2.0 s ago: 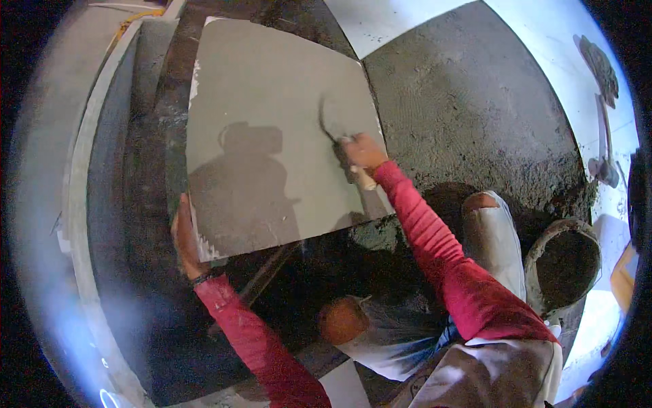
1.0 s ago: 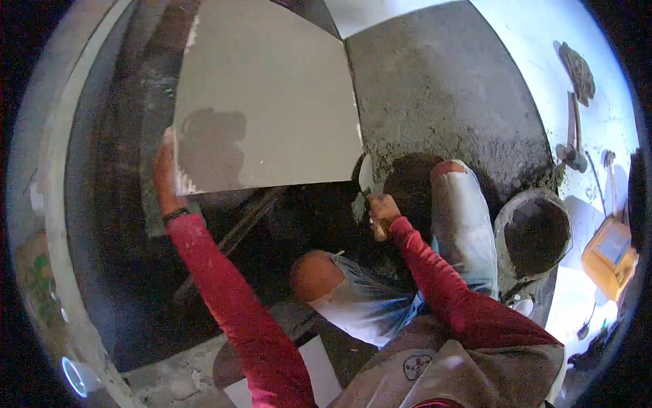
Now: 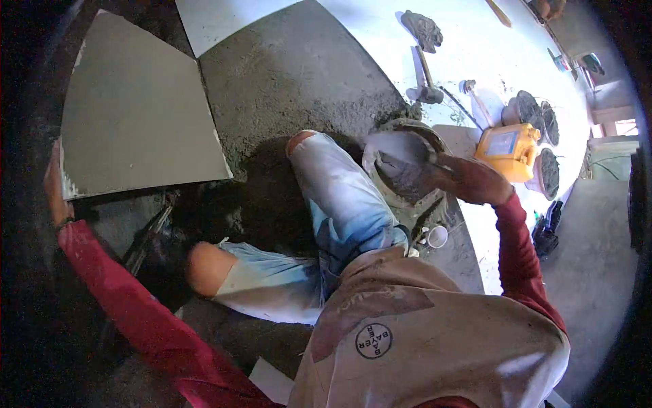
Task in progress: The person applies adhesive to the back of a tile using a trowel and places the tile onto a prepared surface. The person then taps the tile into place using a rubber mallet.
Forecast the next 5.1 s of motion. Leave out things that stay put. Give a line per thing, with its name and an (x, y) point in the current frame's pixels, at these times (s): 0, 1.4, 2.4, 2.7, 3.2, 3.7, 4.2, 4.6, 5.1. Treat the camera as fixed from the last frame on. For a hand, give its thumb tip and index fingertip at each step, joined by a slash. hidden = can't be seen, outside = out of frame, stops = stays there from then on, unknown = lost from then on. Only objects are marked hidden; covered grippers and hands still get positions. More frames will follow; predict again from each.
large white marble-look tile: (138, 114) (129, 129) (116, 125) (158, 75) (124, 136) (126, 145) (135, 137) (214, 77) (260, 79)
trowel with wooden handle: (423, 158) (478, 304) (466, 337) (461, 348) hidden hidden hidden hidden hidden
mortar bucket: (405, 165) (485, 273) (481, 320) (478, 336) hidden hidden hidden hidden hidden
left hand: (58, 147)/(59, 145) (60, 189)/(53, 170) (51, 173)/(55, 167) (72, 151)/(74, 139) (73, 131)/(78, 128) (79, 126)/(80, 132) (97, 95)/(104, 97) (195, 148)/(204, 148) (230, 176)/(224, 183)
right hand: (437, 186)/(434, 171) (508, 282)/(513, 284) (335, 119)/(337, 105) (67, 120)/(69, 94) (83, 123)/(90, 119) (76, 131)/(87, 108) (97, 83)/(116, 64) (175, 33)/(202, 29) (347, 37)/(362, 50)

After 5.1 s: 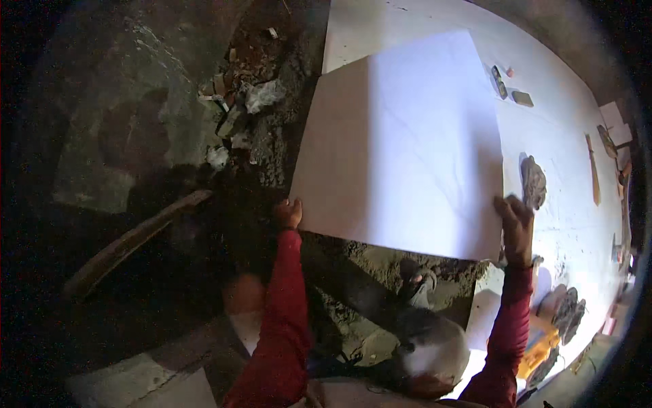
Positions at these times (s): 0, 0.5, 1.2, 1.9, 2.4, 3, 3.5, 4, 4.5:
large white marble-look tile: (399, 153) (408, 166) (411, 164) (418, 166) (412, 163) (414, 163) stops
left hand: (307, 201)/(297, 201) (304, 203)/(295, 208) (307, 205)/(302, 205) (321, 201)/(315, 205) (324, 199)/(317, 206) (321, 198)/(315, 204) (322, 197)/(315, 204) (313, 206)/(304, 214) (322, 196)/(313, 205)
right hand: (503, 200)/(504, 218) (489, 223)/(491, 234) (490, 217)/(492, 227) (496, 214)/(497, 224) (492, 215)/(495, 223) (492, 216)/(496, 222) (490, 217)/(494, 222) (433, 135)/(451, 120) (431, 121)/(448, 111)

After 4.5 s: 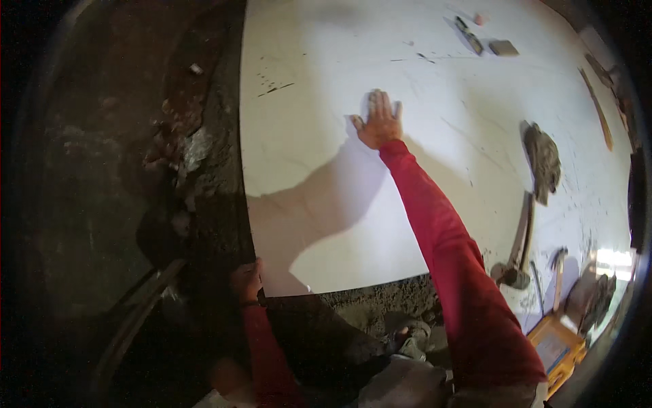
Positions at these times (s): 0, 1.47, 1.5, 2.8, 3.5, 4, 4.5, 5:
rubber mallet with wooden handle: (524, 247) (400, 99) (405, 94) (377, 97) (407, 102) (429, 128) (433, 149) (438, 154)
left hand: (257, 263)/(255, 272) (361, 94)/(337, 74) (359, 94)/(336, 74) (325, 94)/(305, 78) (353, 89)/(340, 70) (382, 92)/(374, 70) (392, 96)/(395, 77) (415, 87)/(415, 69)
right hand: (353, 120)/(371, 96) (420, 138)/(426, 135) (420, 135)/(426, 133) (393, 141)/(399, 140) (408, 150)/(419, 148) (422, 163)/(433, 163) (435, 190)/(444, 191) (438, 203)/(447, 196)

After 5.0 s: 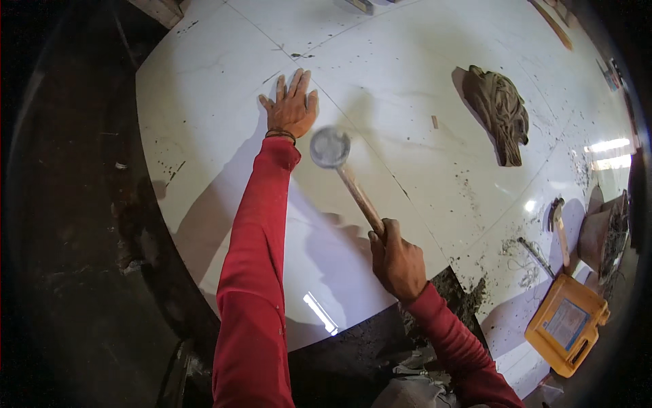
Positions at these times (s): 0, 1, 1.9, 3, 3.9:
rubber mallet with wooden handle: (351, 186) (312, 130) (353, 181) (399, 237) (394, 194)
left hand: (312, 96)/(304, 74) (296, 88)/(292, 68) (303, 89)/(302, 68) (359, 310)/(331, 277) (369, 311)/(344, 274)
right hand: (371, 243)/(381, 230) (356, 196)/(348, 168) (382, 237)/(377, 207) (409, 284)/(422, 281) (426, 226)/(435, 218)

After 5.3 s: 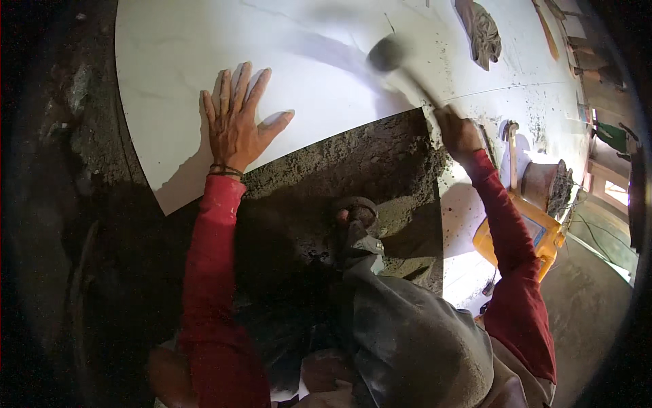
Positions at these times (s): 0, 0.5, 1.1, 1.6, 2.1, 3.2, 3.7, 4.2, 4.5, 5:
rubber mallet with wooden handle: (413, 80) (468, 87) (358, 130) (300, 135) (250, 93) (192, 46) (176, 40) (149, 54) (146, 40) (142, 82)
right hand: (444, 113)/(443, 110) (442, 116)/(441, 118) (368, 162)/(379, 153) (316, 174)/(327, 157) (291, 136)/(302, 123) (222, 68)/(237, 58) (201, 75)/(218, 66) (198, 83)/(208, 72) (188, 76)/(202, 64) (192, 101)/(202, 87)

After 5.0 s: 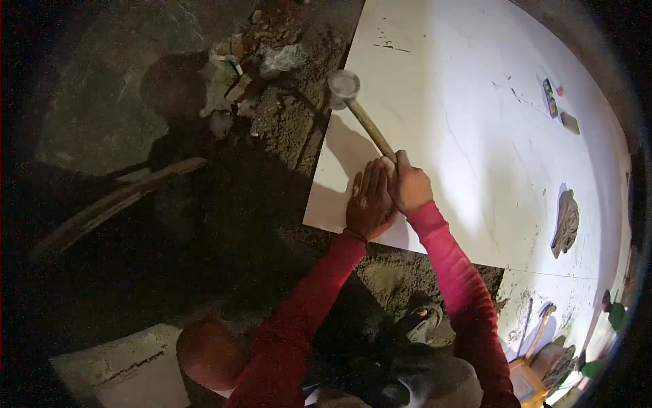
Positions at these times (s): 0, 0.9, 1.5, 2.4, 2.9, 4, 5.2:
rubber mallet with wooden handle: (365, 119) (417, 107) (403, 216) (452, 169) (454, 150) (510, 125) (527, 112)
left hand: (402, 202)/(388, 167) (351, 157)/(347, 133) (345, 150)/(347, 127) (372, 139)/(369, 111) (387, 125)/(375, 98) (416, 134)/(416, 107) (453, 157)/(455, 128)
right hand: (390, 168)/(400, 164) (427, 161)/(436, 166) (411, 255)/(424, 242) (452, 224)/(463, 223) (468, 178)/(476, 182) (495, 178)/(501, 184) (514, 141)/(517, 152)

